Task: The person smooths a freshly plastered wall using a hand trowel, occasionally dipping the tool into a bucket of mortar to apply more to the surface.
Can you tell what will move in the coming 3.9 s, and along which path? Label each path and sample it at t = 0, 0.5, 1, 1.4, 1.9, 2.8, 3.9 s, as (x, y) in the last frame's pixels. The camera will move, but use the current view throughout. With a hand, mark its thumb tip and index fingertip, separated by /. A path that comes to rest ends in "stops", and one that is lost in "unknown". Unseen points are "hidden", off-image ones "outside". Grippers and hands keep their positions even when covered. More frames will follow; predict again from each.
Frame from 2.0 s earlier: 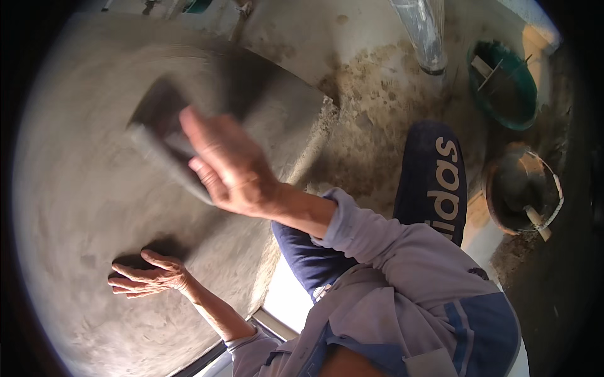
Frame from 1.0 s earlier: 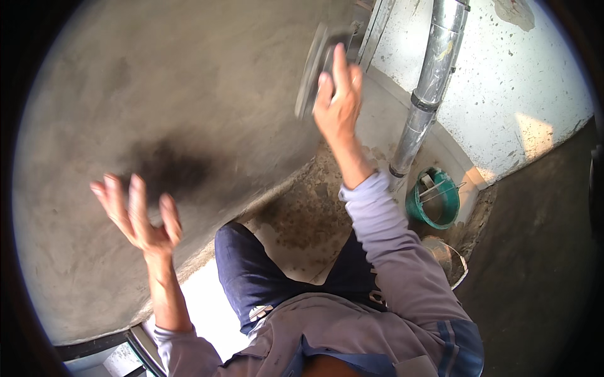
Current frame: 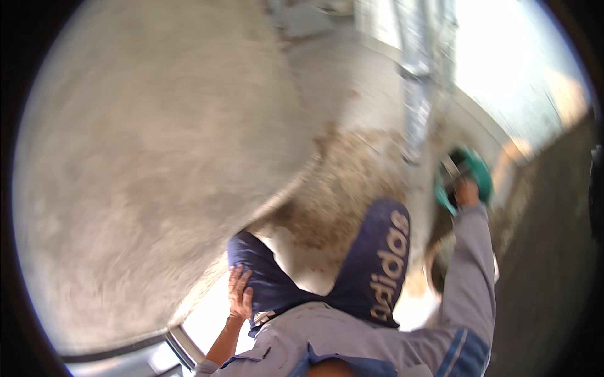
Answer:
dark rectangular plastering float: (458, 176) (486, 187) (254, 90) (237, 107) (254, 102) (255, 129) (226, 65)
left hand: (250, 289)/(249, 273) (213, 281)/(186, 265) (107, 269)/(83, 275) (107, 270)/(81, 276) (57, 249)/(27, 233) (54, 227)/(25, 208) (54, 219)/(26, 203)
right hand: (457, 183)/(456, 182) (487, 191)/(503, 177) (257, 93)/(273, 58) (237, 115)/(250, 80) (250, 110)/(274, 79) (254, 132)/(278, 103) (229, 60)/(237, 22)

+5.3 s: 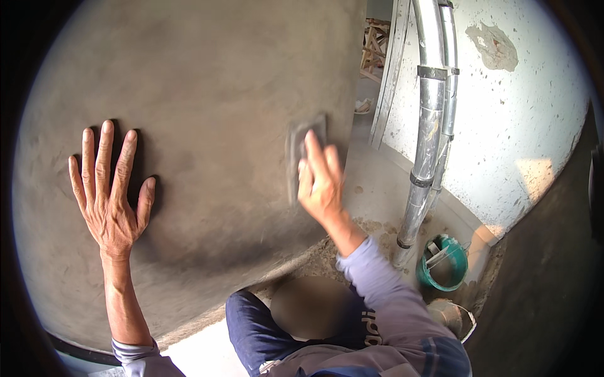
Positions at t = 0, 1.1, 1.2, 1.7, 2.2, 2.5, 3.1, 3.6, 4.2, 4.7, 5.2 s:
dark rectangular plastering float: (306, 156) (340, 20) (332, 47) (319, 123) (280, 208) (320, 134) (311, 165) (308, 182) (433, 245) (443, 263) (476, 266)
left hand: (144, 172)/(130, 130) (145, 171)/(132, 125) (146, 171)/(133, 126) (148, 178)/(135, 130) (150, 171)/(136, 129) (164, 240)/(139, 213) unknown
right hand: (304, 163)/(310, 135) (346, 3)/outside (339, 35)/(344, 9) (321, 114)/(320, 82) (278, 218)/(270, 204) (319, 129)/(326, 105) (305, 169)/(313, 144) (303, 184)/(312, 161) (442, 234)/(449, 214) (449, 263)/(449, 261) (483, 265)/(492, 257)

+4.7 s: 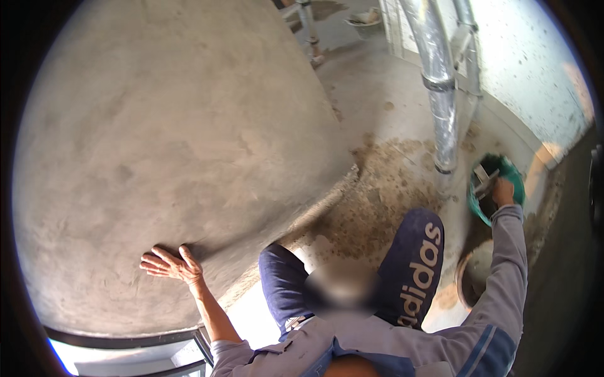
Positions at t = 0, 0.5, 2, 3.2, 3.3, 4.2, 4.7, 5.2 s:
dark rectangular plastering float: (490, 187) (526, 196) (185, 23) (296, 172) (299, 180) (257, 152) (235, 149) (274, 175)
right hand: (497, 188)/(496, 184) (534, 196)/(544, 186) (178, 12)/outside (300, 160)/(311, 136) (302, 168)/(313, 146) (265, 176)/(257, 154) (244, 173)/(245, 147) (276, 174)/(292, 153)

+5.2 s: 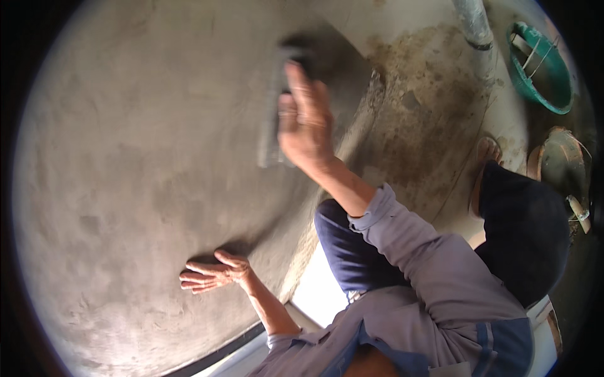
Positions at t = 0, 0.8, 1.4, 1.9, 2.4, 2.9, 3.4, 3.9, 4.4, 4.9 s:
dark rectangular plastering float: (285, 106) (272, 97) (234, 73) (159, 71) (374, 156) (589, 192) (544, 76) hidden (212, 80) (194, 101)
left hand: (217, 251)/(184, 263) (222, 248)/(188, 260) (228, 245)/(196, 253) (222, 246)/(190, 256) (205, 232)/(168, 246) (182, 224)/(140, 243) (204, 182)/(153, 206) (217, 188)/(158, 213) (225, 193)/(172, 210) (224, 201)/(174, 211)
right hand: (287, 104)/(295, 70) (275, 99)/(258, 71) (243, 81)/(217, 52) (172, 88)/(130, 79) (392, 125)/(391, 119) (592, 180)/(591, 153) (552, 73)/(547, 66) unknown

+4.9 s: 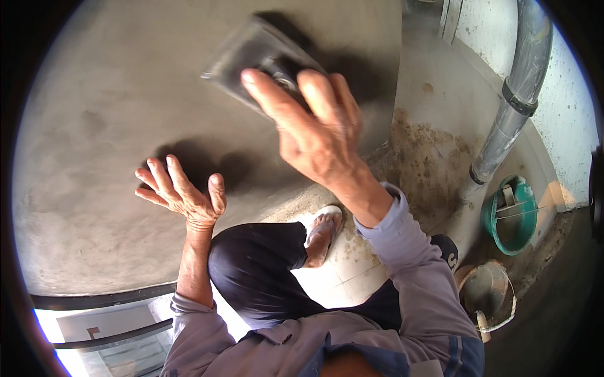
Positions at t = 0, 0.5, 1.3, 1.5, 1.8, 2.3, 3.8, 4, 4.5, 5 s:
dark rectangular plastering float: (267, 74) (222, 29) outside (255, 67) outside (174, 6) (317, 66) (346, 180) (367, 146) (365, 154)
left hand: (219, 173)/(168, 153) (224, 174)/(175, 152) (226, 173)/(186, 149) (234, 169)/(196, 143) (233, 170)/(195, 144) unknown
right hand: (294, 109)/(269, 84) (255, 76)/(210, 47) unknown

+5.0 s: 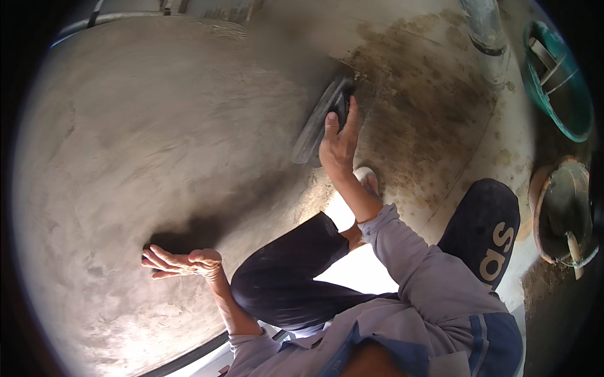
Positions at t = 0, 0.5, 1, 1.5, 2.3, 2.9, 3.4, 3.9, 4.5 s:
dark rectangular plastering float: (325, 119) (225, 161) hidden (549, 207) (549, 204) (304, 93) (285, 61) (288, 58) (259, 81)
left hand: (189, 260)/(148, 248) (193, 260)/(148, 250) (214, 280)/(185, 253) (249, 260)/(240, 239) (171, 283)/(149, 292) (400, 271)/(408, 255) (403, 267)/(403, 259) (399, 264)/(400, 258) (400, 262)/(405, 256)
right hand: (315, 119)/(339, 98) (238, 177)/(238, 115) unknown

